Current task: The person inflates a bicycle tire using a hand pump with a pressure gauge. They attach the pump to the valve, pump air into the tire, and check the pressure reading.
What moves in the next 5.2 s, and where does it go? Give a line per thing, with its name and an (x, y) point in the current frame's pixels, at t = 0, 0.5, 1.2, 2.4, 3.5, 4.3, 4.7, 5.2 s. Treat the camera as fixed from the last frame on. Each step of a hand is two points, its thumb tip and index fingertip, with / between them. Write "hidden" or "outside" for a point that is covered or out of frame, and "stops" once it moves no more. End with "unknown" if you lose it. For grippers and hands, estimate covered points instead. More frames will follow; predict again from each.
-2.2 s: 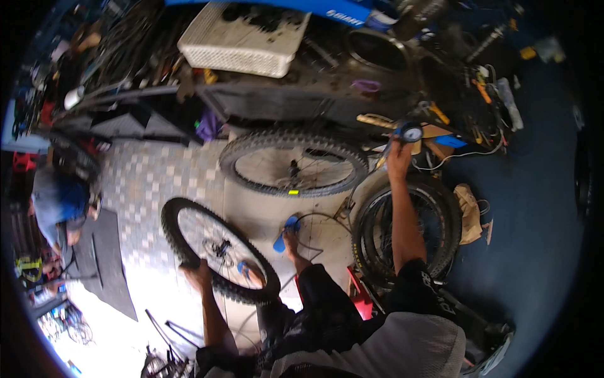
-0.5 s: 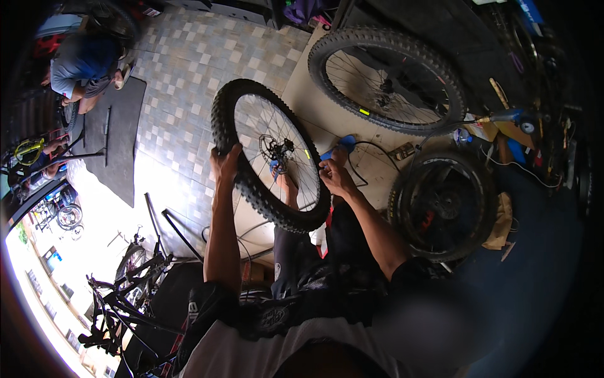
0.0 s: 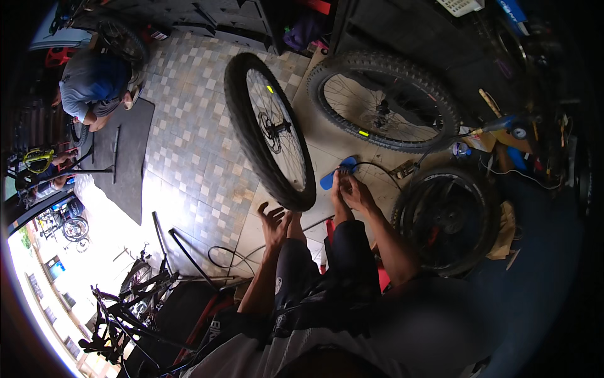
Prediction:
knobby-tire bicycle wheel with disc rotor: (271, 131) (279, 174) (278, 173) (293, 158) (321, 143) (294, 150) (275, 159) (263, 165)
left hand: (287, 204)/(260, 193) (260, 192)/(232, 192) (277, 199)/(258, 199) (277, 166)/(278, 166) (306, 140)/(307, 145) (275, 167)/(279, 167) (262, 187)/(269, 181) (255, 197)/(264, 194)
right hand: (341, 188)/(343, 180) (294, 182)/(294, 179) (269, 175)/(264, 176) (316, 176)/(307, 166) (504, 78)/(504, 72) (425, 96)/(429, 91) (291, 164)/(293, 160) (265, 182)/(266, 186)

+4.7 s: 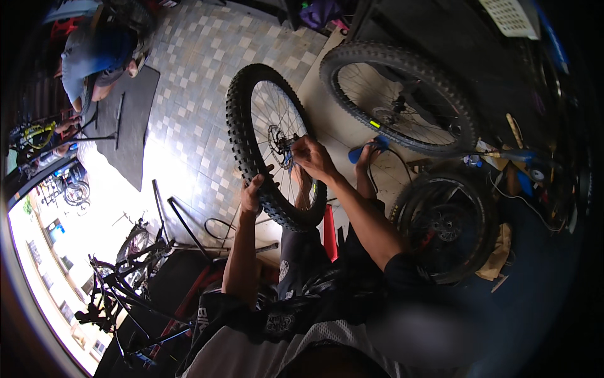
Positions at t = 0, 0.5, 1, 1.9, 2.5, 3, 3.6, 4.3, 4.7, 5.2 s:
knobby-tire bicycle wheel with disc rotor: (277, 146) (264, 151) (261, 149) (264, 148) (264, 150) stops
left hand: (260, 176)/(268, 168) (251, 184)/(262, 180) (254, 176)/(234, 179) (250, 180)/(232, 177) (249, 182)/(232, 180) (251, 182)/(233, 180) (253, 182)/(236, 182) (246, 180)/(240, 186) stops
right hand: (293, 153)/(295, 149) (264, 168)/(266, 171) (261, 170)/(259, 170) (257, 160)/(259, 177) (262, 160)/(263, 168) (264, 158)/(265, 166) (286, 144)/(278, 157) (268, 154)/(275, 160) (264, 156)/(268, 162) (284, 139)/(276, 154)

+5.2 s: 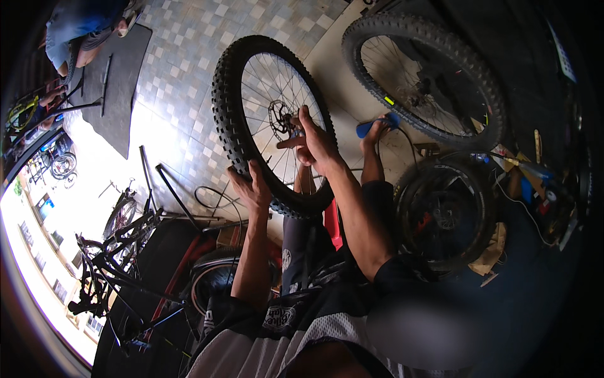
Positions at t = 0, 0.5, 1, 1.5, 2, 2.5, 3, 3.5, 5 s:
knobby-tire bicycle wheel with disc rotor: (275, 126) (278, 122) (282, 124) (279, 123) (290, 119) (308, 110) (313, 111) (312, 111) (301, 108)
left hand: (251, 161)/(240, 165) (255, 155)/(244, 160) (258, 158)/(246, 162) (256, 154)/(244, 161) (257, 153)/(241, 155) (279, 125)/(256, 133) (285, 126)/(260, 132) (285, 129)/(260, 133) (276, 120)/(255, 129)
right hand: (301, 112)/(286, 127) (294, 118)/(290, 130) (288, 128)/(282, 132) (312, 119)/(293, 119) (272, 146)/(273, 153) (284, 127)/(278, 132) (285, 130)/(279, 133) (283, 132)/(276, 133) (279, 133)/(270, 132)

